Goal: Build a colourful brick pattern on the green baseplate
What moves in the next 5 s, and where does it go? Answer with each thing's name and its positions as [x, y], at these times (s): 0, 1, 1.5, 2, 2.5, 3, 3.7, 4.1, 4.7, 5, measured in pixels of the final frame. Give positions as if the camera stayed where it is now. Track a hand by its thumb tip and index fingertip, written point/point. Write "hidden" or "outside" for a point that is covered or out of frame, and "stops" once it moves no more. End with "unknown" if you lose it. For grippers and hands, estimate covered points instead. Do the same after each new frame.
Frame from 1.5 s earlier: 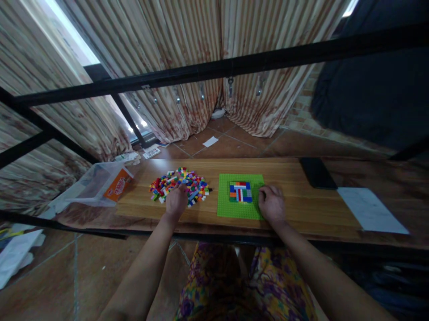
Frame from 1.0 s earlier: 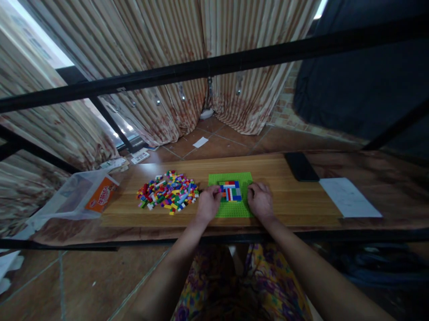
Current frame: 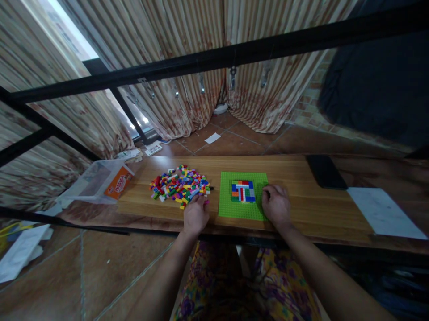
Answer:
left hand: [206, 203]/[208, 201] [192, 188]/[195, 186] [230, 192]/[234, 188] [234, 192]/[238, 187] [235, 192]/[238, 187] [235, 191]/[238, 186] [236, 188]/[236, 187] [231, 190]/[235, 185] [234, 193]/[235, 188] [237, 193]/[237, 188]

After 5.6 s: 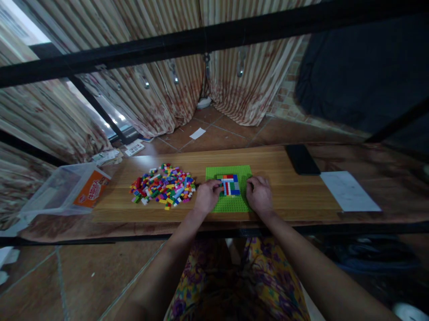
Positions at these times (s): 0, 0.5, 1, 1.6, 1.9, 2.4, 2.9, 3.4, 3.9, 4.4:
left hand: [220, 189]/[223, 184] [221, 187]/[224, 183] [221, 187]/[224, 183] [221, 187]/[223, 184] [221, 187]/[222, 183] [221, 187]/[223, 182] [221, 187]/[223, 182] [219, 188]/[219, 181] [227, 196]/[223, 184] [226, 198]/[223, 184]

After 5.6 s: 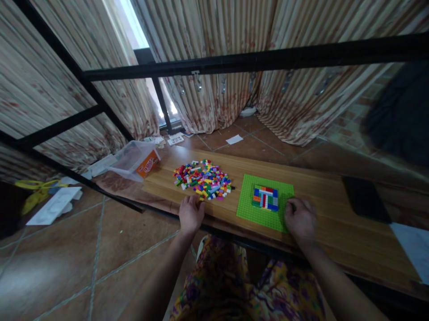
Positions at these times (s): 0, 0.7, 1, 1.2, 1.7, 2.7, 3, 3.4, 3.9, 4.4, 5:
left hand: [202, 203]/[199, 198] [220, 199]/[222, 199] [238, 202]/[240, 204] [254, 203]/[258, 205] [256, 201]/[259, 204] [253, 207]/[260, 203] [252, 207]/[260, 203] [240, 207]/[245, 199] [213, 197]/[215, 191] [227, 182]/[229, 179] [215, 182]/[220, 178]

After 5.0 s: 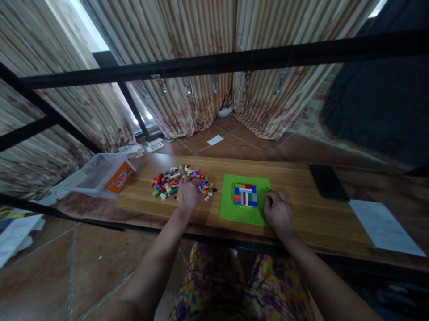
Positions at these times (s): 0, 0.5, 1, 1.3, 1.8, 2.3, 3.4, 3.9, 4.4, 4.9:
magenta brick: hidden hidden [227, 201] [236, 200] [238, 200] hidden [237, 205] stops
left hand: [196, 188]/[201, 183] [205, 182]/[207, 182] [226, 202]/[229, 203] [232, 201]/[237, 203] [235, 202]/[239, 204] [235, 205]/[238, 206] [218, 210]/[221, 212] stops
right hand: [268, 199]/[264, 197] [268, 198]/[264, 197] [269, 198]/[264, 197] [269, 198]/[264, 196] [269, 198]/[264, 197] [269, 198]/[264, 197] [268, 195]/[264, 195] [229, 182]/[236, 174] [228, 185]/[235, 177] [232, 185]/[236, 182]

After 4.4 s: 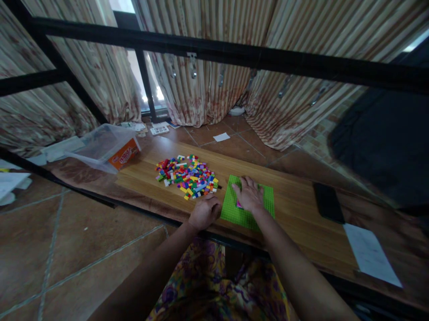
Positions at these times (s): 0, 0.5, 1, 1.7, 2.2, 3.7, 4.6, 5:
left hand: [219, 205]/[220, 210] [219, 206]/[220, 210] [219, 206]/[221, 209] [219, 205]/[222, 208] [219, 205]/[221, 208] [220, 205]/[221, 208] [220, 203]/[223, 206] [242, 193]/[244, 181]
right hand: [234, 184]/[241, 178] [238, 186]/[240, 184] [241, 186]/[241, 190] [248, 184]/[245, 189] [266, 183]/[256, 185] [252, 187]/[247, 190] [251, 187]/[247, 189] [256, 187]/[250, 188]

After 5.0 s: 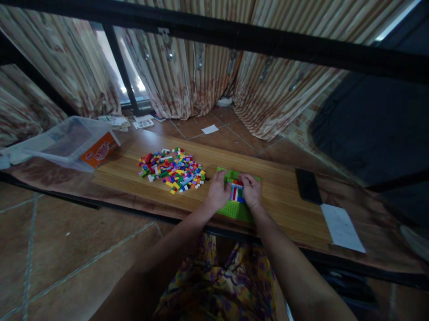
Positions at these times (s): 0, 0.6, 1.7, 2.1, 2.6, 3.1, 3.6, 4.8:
left hand: [229, 184]/[230, 172] [235, 188]/[239, 178] [245, 185]/[242, 171] [245, 185]/[242, 172] [245, 184]/[242, 173] [244, 184]/[241, 173] [245, 183]/[242, 174] [241, 183]/[241, 179]

